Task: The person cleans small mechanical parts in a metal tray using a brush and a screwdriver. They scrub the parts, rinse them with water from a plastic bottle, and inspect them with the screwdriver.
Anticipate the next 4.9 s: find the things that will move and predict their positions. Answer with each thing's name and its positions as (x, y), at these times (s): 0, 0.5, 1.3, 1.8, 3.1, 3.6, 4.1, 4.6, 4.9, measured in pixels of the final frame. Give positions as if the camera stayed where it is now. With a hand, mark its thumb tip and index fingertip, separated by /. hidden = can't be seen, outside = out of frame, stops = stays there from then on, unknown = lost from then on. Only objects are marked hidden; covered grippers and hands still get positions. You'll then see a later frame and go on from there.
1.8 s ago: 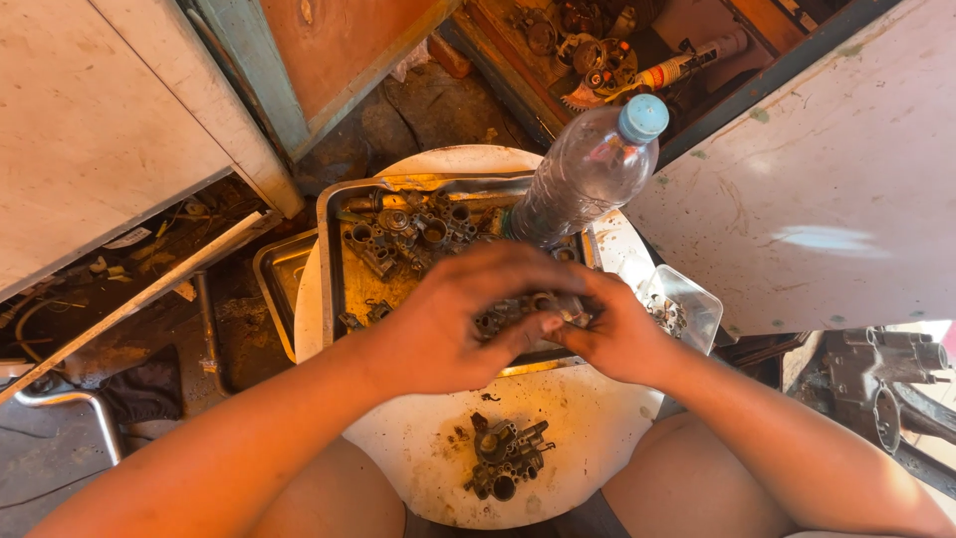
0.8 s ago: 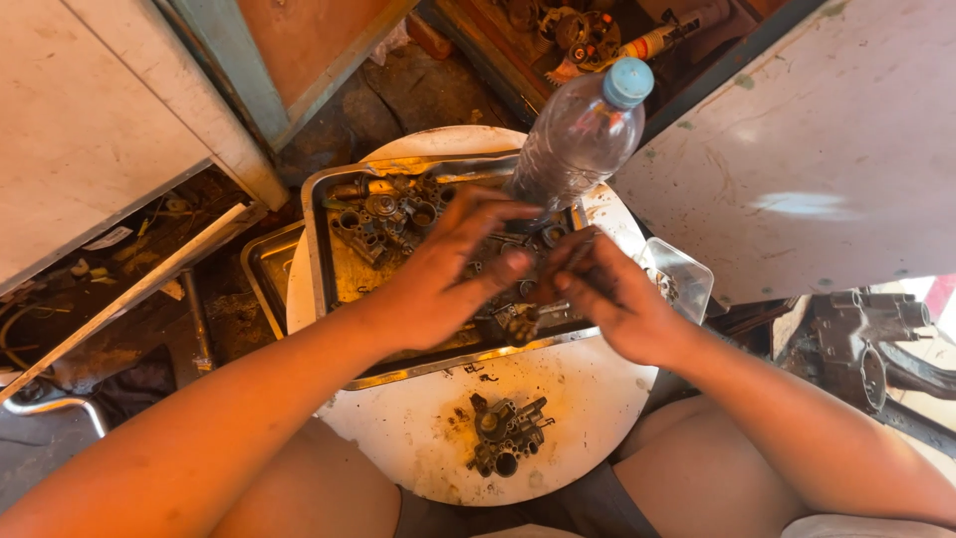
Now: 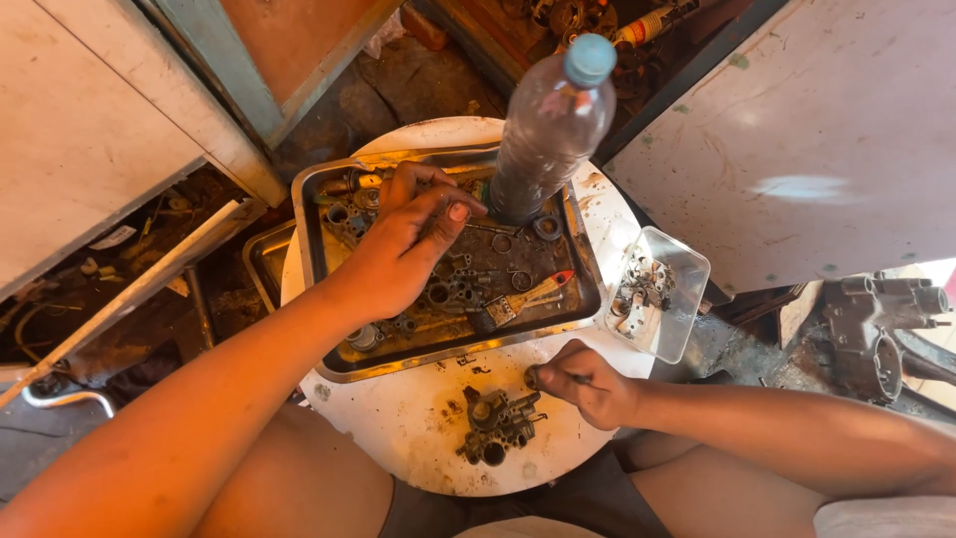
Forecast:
screwdriver with orange and black handle: (550, 378) (526, 316) (468, 247) (454, 261) (391, 297) (392, 297) (344, 312) (320, 317) (326, 326)
small carburetor body with round cap: (379, 327) (379, 327) (379, 327) (379, 327) (345, 335) (347, 332) (352, 332) (354, 314) (351, 311)
left hand: (455, 210)/(479, 214) (508, 364)/(522, 325) (447, 266)/(440, 246) (434, 285)/(445, 215) (332, 354)/(352, 324) (338, 351)/(351, 323) (344, 349)/(353, 319) (352, 340)/(355, 318) (358, 335)/(361, 313)
right hand: (541, 368)/(572, 408) (606, 250)/(614, 317) (515, 278)/(494, 271) (477, 284)/(458, 246) (404, 302)/(404, 262) (406, 304)/(404, 269) (346, 322)/(343, 299) (285, 316)/(331, 330) (300, 357)/(329, 363)

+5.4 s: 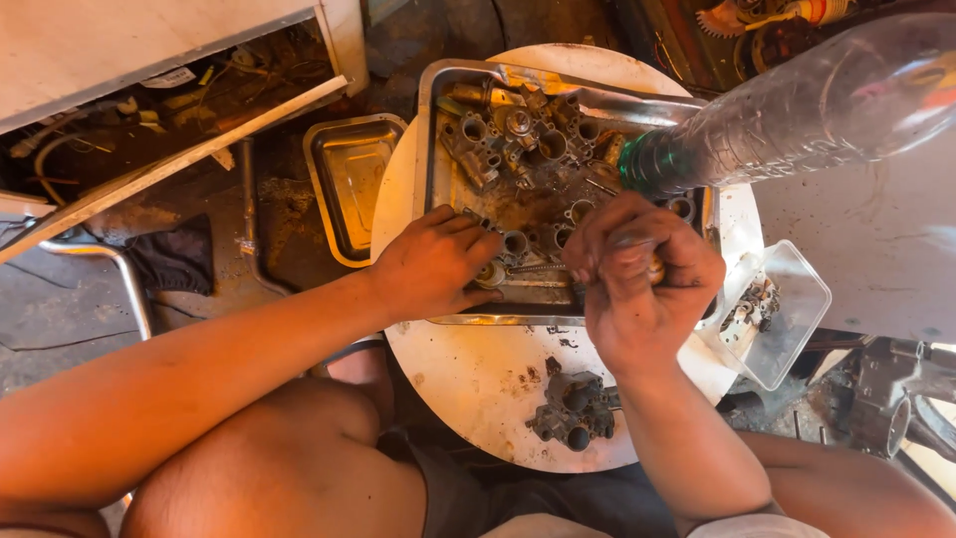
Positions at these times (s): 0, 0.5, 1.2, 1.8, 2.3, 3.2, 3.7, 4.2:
screwdriver with orange and black handle: (612, 272) (614, 272) (616, 260) (611, 248) (620, 240) (609, 246) (581, 219) (708, 175)
left hand: (497, 298)/(489, 246) (501, 294)/(493, 248) (506, 291)/(482, 244) (503, 281)/(484, 250) (496, 283)/(485, 240) (493, 289)/(485, 236) (491, 287)/(483, 233) (512, 293)/(513, 217)
right hand: (622, 244)/(609, 264) (618, 289)/(631, 311) (667, 215)/(641, 213) (663, 255)/(616, 268) (674, 247)/(637, 217) (635, 285)/(631, 293) (590, 241)/(597, 172) (766, 171)/(833, 91)

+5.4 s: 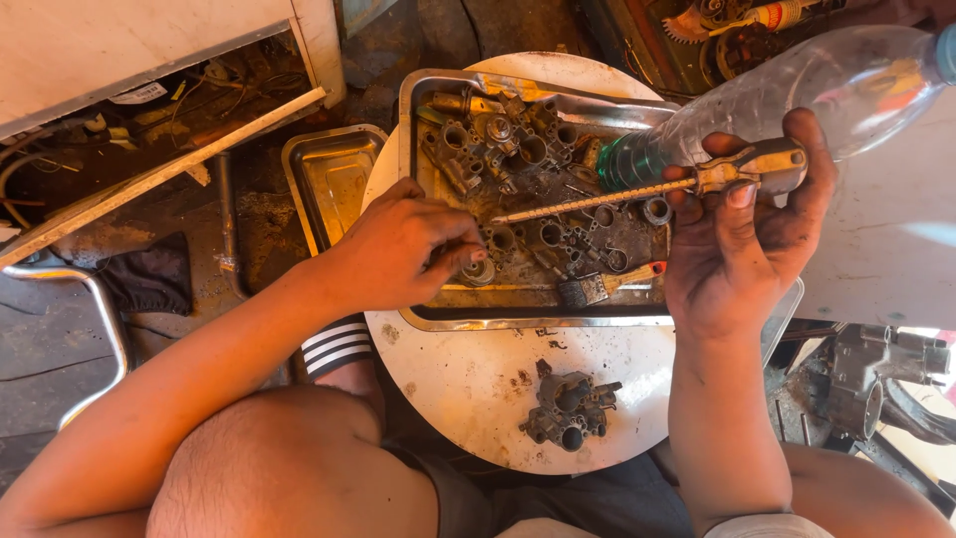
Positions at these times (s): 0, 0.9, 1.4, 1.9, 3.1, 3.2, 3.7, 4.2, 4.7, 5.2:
screwdriver with orange and black handle: (680, 185) (578, 211) (548, 219) (652, 194) (465, 252) (468, 251) (447, 260) (454, 272) (498, 220) (754, 287)
small carburetor body with round cap: (481, 256) (472, 238) stops
left hand: (482, 256)/(466, 258) (487, 235)/(489, 217) (485, 216)/(474, 214) (418, 193)/(442, 214) (462, 252)/(491, 245) (473, 255)/(497, 245) (329, 119)/(361, 184) (395, 110)/(377, 185) (452, 95)/(431, 195) (852, 216)/(803, 188)
right hand: (735, 193)/(796, 124) (591, 230)/(615, 176) (570, 239)/(568, 201) (720, 227)/(726, 182) (501, 266)/(513, 234) (499, 268)/(510, 235) (461, 297)/(452, 256) (448, 302)/(448, 240) (478, 283)/(466, 202) (795, 231)/(779, 274)

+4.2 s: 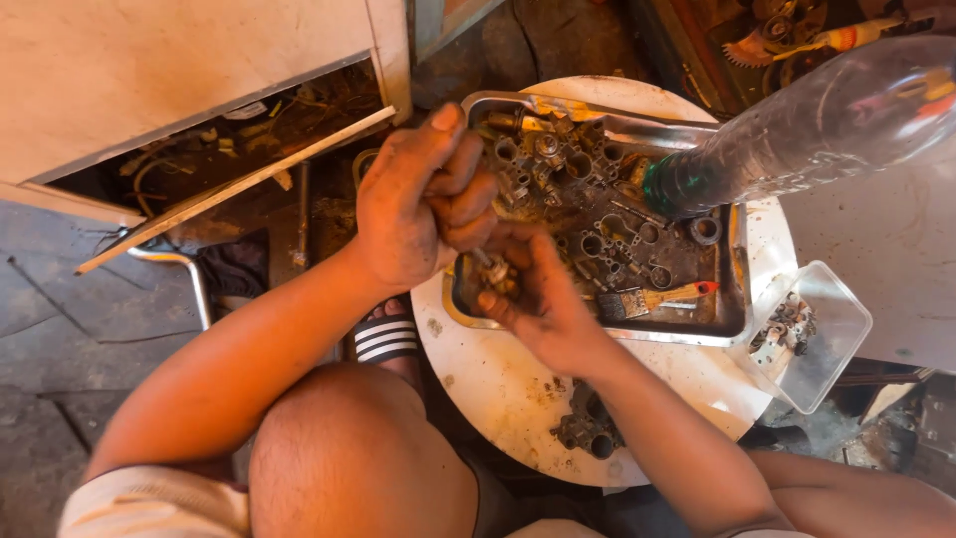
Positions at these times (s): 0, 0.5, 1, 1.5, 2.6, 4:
screwdriver with orange and black handle: (487, 265) (520, 213) (772, 297) (841, 322) (786, 295) (806, 234)
left hand: (445, 124)/(427, 184) (486, 111)/(468, 191) (840, 222)/(812, 202) (669, 201)/(703, 262) (702, 292)/(693, 306) (740, 278)/(729, 291)
right hand: (482, 295)/(486, 241) (507, 275)/(503, 206) (813, 244)/(798, 287) outside (935, 259)/(873, 317) outside

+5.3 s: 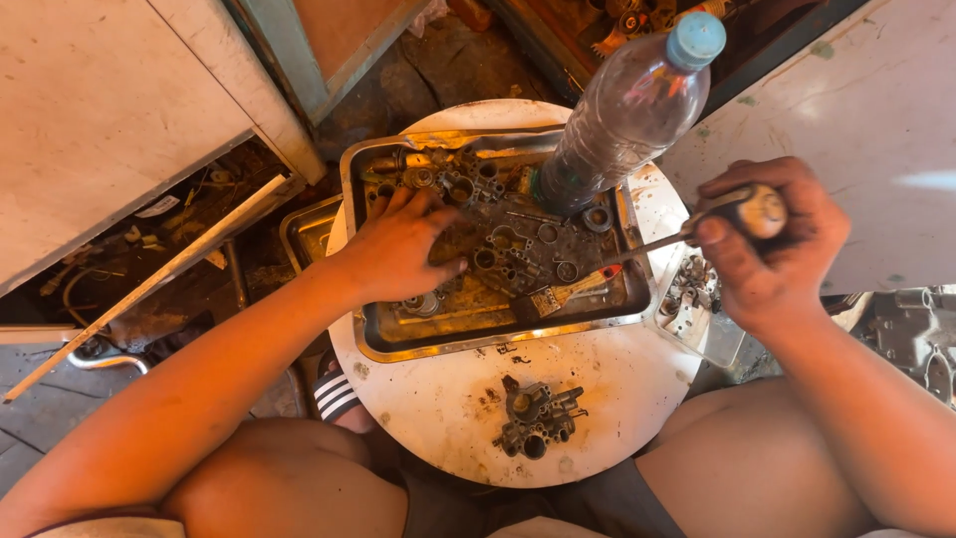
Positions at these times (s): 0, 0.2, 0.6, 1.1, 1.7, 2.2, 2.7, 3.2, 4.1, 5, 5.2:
screwdriver with orange and black handle: (695, 232) (643, 237) (597, 233) (590, 225) (599, 225) (590, 227) (592, 226) (570, 223) (546, 220) (535, 230) (525, 225)
left hand: (462, 269)/(463, 224) (465, 293)/(474, 232) (491, 282)/(494, 235) (494, 270)/(495, 258) (494, 266)/(498, 259) (499, 268)/(497, 260) (501, 270)/(498, 261) (495, 269)/(499, 257) (512, 267)/(504, 256) stops
right hand: (700, 223)/(711, 194) (642, 232)/(661, 200) (604, 225)/(615, 193) (592, 213)/(605, 185) (601, 217)/(609, 184) (601, 228)/(598, 190) (602, 229)/(597, 187) (585, 226)/(600, 169) (556, 230)/(570, 194) (540, 249)/(557, 210) (556, 235)/(552, 222)

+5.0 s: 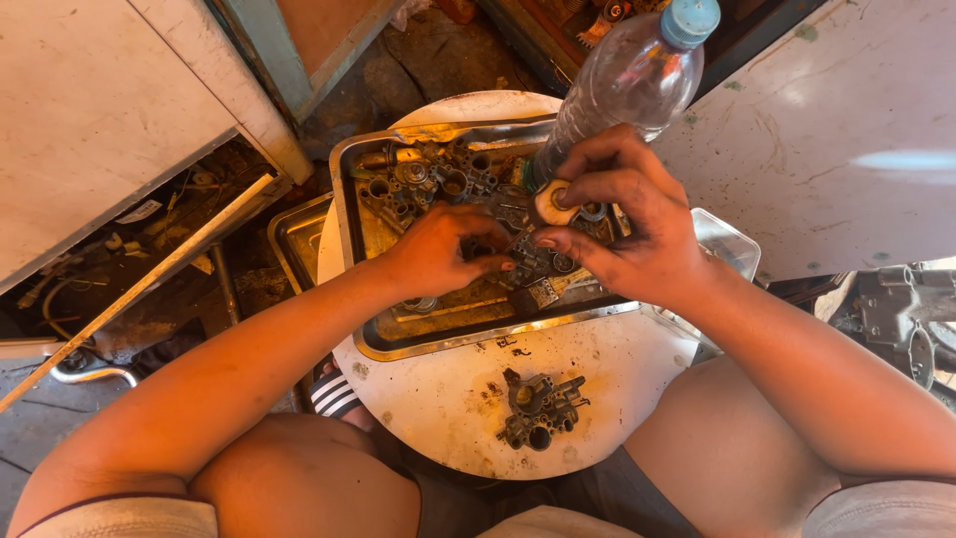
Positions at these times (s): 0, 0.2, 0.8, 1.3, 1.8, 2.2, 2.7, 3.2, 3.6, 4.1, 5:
screwdriver with orange and black handle: (544, 218) (534, 213) (537, 213) (541, 215) (533, 219) (516, 182) (537, 206) (547, 204) (560, 203) (557, 206) (536, 204)
left hand: (511, 265)/(506, 250) (506, 258)/(503, 251) (499, 257)/(519, 252) (505, 258)/(523, 252) (494, 251)/(524, 256) (508, 249)/(505, 244) (519, 254)/(514, 248) (517, 257)/(509, 247) (499, 269)/(506, 244) (496, 262)/(507, 248) (508, 253)/(510, 241)
right hand: (549, 237)/(566, 197) (566, 222)/(561, 209) (572, 220)/(559, 198) (565, 227)/(548, 189) (563, 228)/(549, 197) (569, 226)/(570, 180) (520, 237)/(507, 209) (520, 244)/(518, 215) (536, 226)/(532, 203) (532, 232)/(527, 214) (517, 234)/(511, 217)

